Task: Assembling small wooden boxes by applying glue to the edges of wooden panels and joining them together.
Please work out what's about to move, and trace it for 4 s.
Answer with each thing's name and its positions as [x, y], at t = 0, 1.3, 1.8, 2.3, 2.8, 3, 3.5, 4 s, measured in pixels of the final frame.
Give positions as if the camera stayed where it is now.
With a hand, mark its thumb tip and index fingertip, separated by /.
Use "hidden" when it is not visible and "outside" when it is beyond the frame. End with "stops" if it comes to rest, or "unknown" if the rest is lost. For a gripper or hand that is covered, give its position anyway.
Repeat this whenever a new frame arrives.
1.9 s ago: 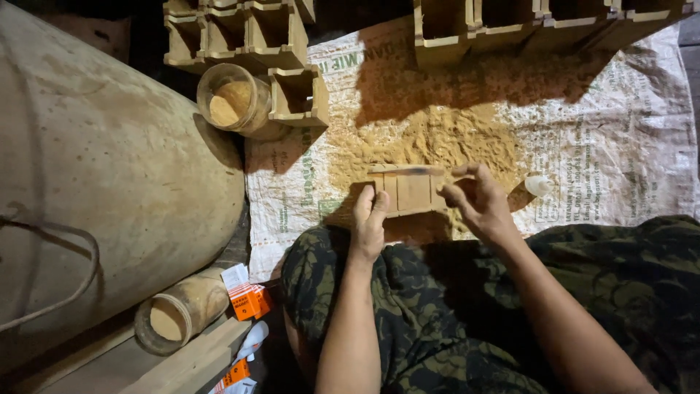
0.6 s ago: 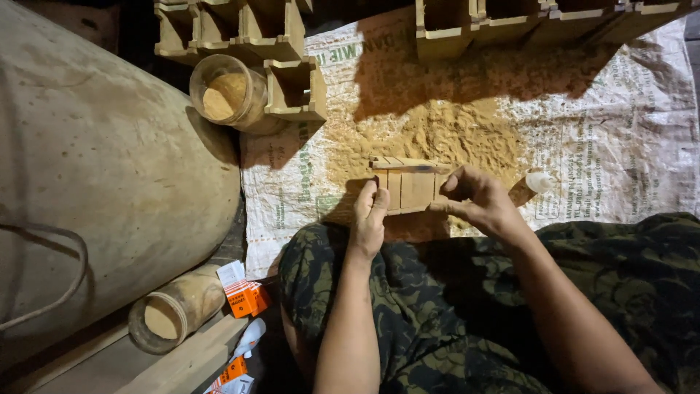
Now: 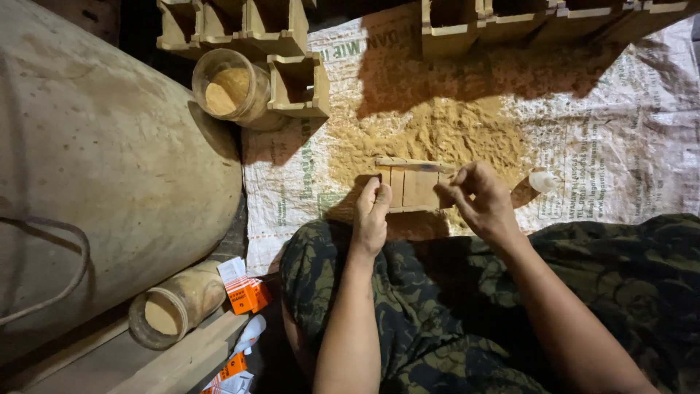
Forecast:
small slotted wooden box: [413, 185] [407, 182] [414, 183] [417, 185] [388, 171] [382, 167] [398, 175] [411, 181]
left hand: [386, 185]/[377, 178] [380, 184]/[381, 186] [386, 183]/[378, 176] [388, 184]/[381, 176] [366, 169]/[359, 165] [344, 176]/[343, 171] [359, 180]/[360, 172] [369, 181]/[375, 169]
right hand: [444, 188]/[455, 182] [431, 206]/[440, 197] [439, 194]/[458, 177] [434, 192]/[455, 177] [456, 187]/[457, 176] [433, 211]/[434, 193] [448, 190]/[448, 189] [429, 200]/[461, 164]

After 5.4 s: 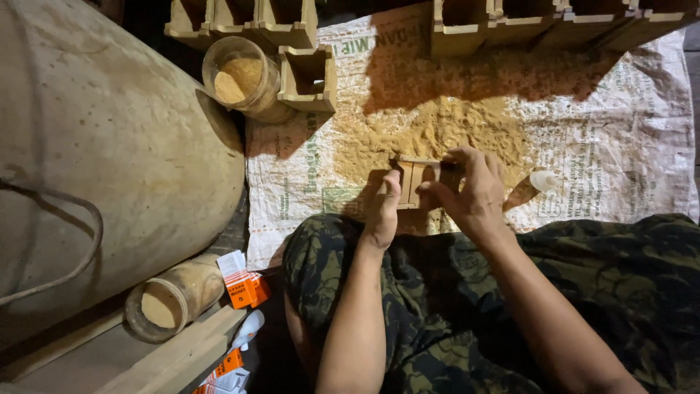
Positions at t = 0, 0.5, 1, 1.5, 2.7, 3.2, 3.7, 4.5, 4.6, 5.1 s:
small slotted wooden box: [424, 183] [392, 167] [415, 175] [423, 182] [401, 169] [414, 174] [416, 177] [414, 175] [418, 177] [423, 181]
left hand: [394, 177]/[400, 170] [345, 181]/[354, 164] [367, 178]/[384, 166] [383, 183]/[399, 169] [350, 178]/[367, 160] [368, 183]/[386, 164] [376, 183]/[397, 167] [358, 184]/[379, 165] [360, 184]/[381, 165] [374, 182]/[392, 164]
right hand: [428, 188]/[451, 156] [440, 211]/[445, 205] [433, 195]/[435, 192] [415, 202]/[433, 166] [437, 207]/[441, 203] [408, 201]/[413, 199] [411, 187]/[425, 180] [454, 178]/[475, 171] [442, 196]/[470, 166] [425, 202]/[464, 165]

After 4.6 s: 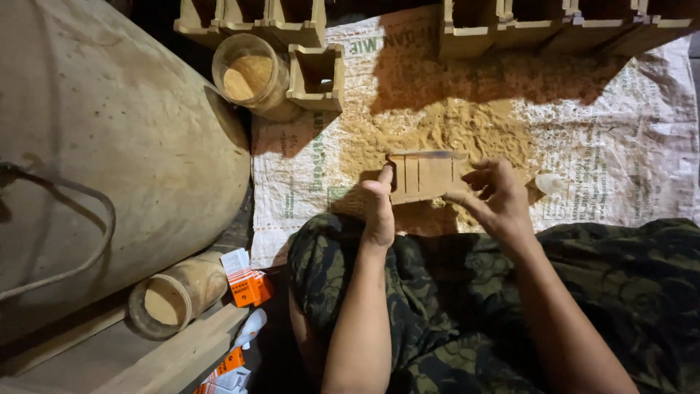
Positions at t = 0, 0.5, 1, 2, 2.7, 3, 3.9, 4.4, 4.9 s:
left hand: [367, 182]/[387, 163] [381, 180]/[398, 163] [383, 183]/[401, 164] [358, 183]/[381, 162] [362, 185]/[386, 164] [367, 183]/[390, 164] [359, 183]/[378, 162] [368, 182]/[386, 163] [374, 182]/[395, 165]
right hand: [449, 195]/[478, 166] [432, 201]/[471, 164] [439, 171]/[483, 151] [477, 167]/[484, 162] [464, 191]/[468, 189] [454, 199]/[467, 189] [463, 197]/[462, 192] [455, 196]/[458, 191] [453, 193]/[466, 181]

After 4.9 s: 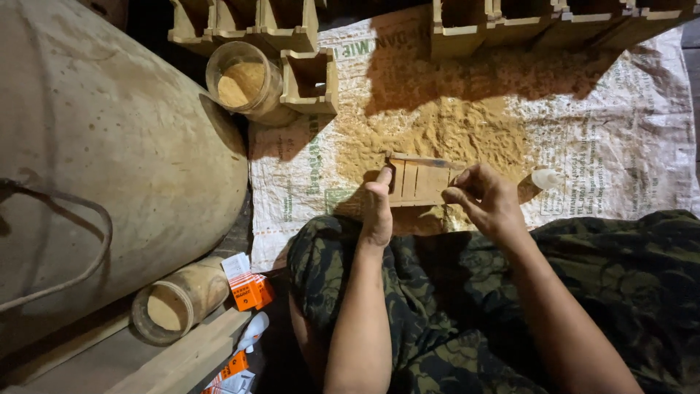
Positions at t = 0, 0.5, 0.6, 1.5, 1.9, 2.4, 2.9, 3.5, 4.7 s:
small slotted wooden box: [421, 181] [424, 183] [424, 181] [424, 180] [428, 184] [421, 180] [416, 171] [418, 167] [423, 166]
small white glue bottle: [544, 177] [544, 177] [544, 177] [544, 177] [544, 177] [544, 177] [547, 181] [462, 201] [425, 219]
left hand: [369, 184]/[390, 166] [376, 181]/[397, 165] [374, 185]/[395, 168] [370, 182]/[390, 162] [375, 186]/[396, 168] [381, 185]/[402, 167] [358, 188]/[376, 168] [353, 185]/[376, 166] [356, 187]/[382, 164]
right hand: [447, 193]/[460, 181] [447, 182]/[459, 176] [434, 200]/[458, 177] [458, 184]/[476, 169] [447, 174]/[466, 163] [422, 192]/[436, 164] [525, 185]/[567, 170] [454, 207]/[468, 193] [432, 221]/[428, 216]

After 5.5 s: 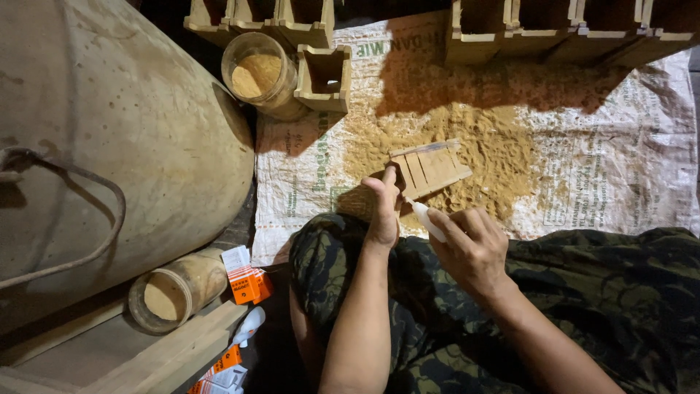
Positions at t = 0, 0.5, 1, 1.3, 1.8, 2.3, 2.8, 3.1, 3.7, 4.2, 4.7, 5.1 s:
small slotted wooden box: [429, 169] [429, 169] [429, 169] [430, 169] [430, 170] [428, 170] [430, 170] [429, 170] [428, 172] [430, 172] [426, 173] [391, 162]
small white glue bottle: [431, 221] [432, 221] [433, 220] [435, 220] [443, 216] [451, 213] [461, 210] [466, 209] [475, 206] [482, 204] [509, 193] [549, 183]
left hand: [364, 185]/[391, 165] [363, 185]/[391, 165] [365, 179]/[390, 165] [363, 179]/[391, 164] [363, 180]/[389, 166] [363, 181]/[390, 164] [362, 183]/[390, 165] [361, 183]/[389, 166] [361, 185]/[388, 168] [365, 181]/[391, 166] [377, 195]/[394, 167] [398, 207]/[393, 168]
right hand: [435, 225]/[430, 218] [435, 223]/[432, 220] [436, 227]/[434, 220] [438, 224]/[436, 220] [444, 222]/[445, 214] [452, 217]/[454, 209] [461, 211]/[462, 206] [466, 208]/[469, 206] [474, 202]/[478, 201] [480, 200]/[485, 201] [506, 194]/[513, 188] [532, 187]/[550, 185]

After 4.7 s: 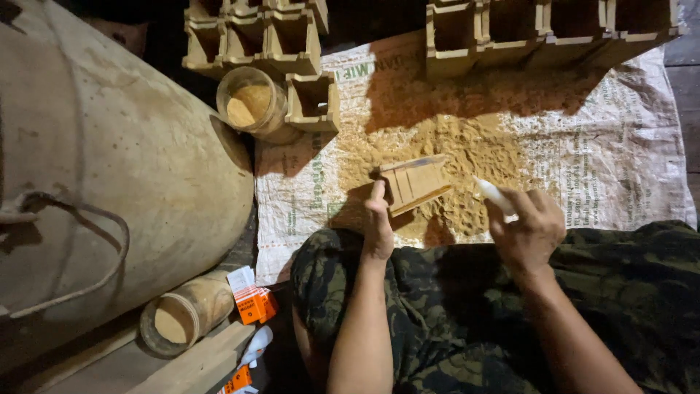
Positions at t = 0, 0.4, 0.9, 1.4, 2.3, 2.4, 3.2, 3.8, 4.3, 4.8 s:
small slotted wooden box: [415, 184] [381, 176] [388, 193] [401, 190] [427, 206] [424, 206] [404, 182] [406, 189] [417, 203] [402, 204]
small white glue bottle: [495, 197] [536, 184] [537, 187] [530, 186] stops
left hand: [368, 208]/[385, 180] [389, 218]/[385, 181] [353, 190]/[368, 201] [357, 193]/[379, 178] [357, 199]/[371, 230] [367, 205]/[379, 206] [426, 208]/[425, 186] [424, 219]/[375, 161] [437, 249]/[371, 163] [417, 240]/[384, 171]
right hand: [494, 199]/[500, 192] [522, 190]/[538, 186] [528, 189]/[537, 179] [494, 195]/[493, 186] [460, 203]/[455, 210] [461, 204]/[455, 211] [455, 196]/[454, 183] [447, 194]/[450, 185] [443, 192]/[443, 184] [455, 184]/[455, 174]

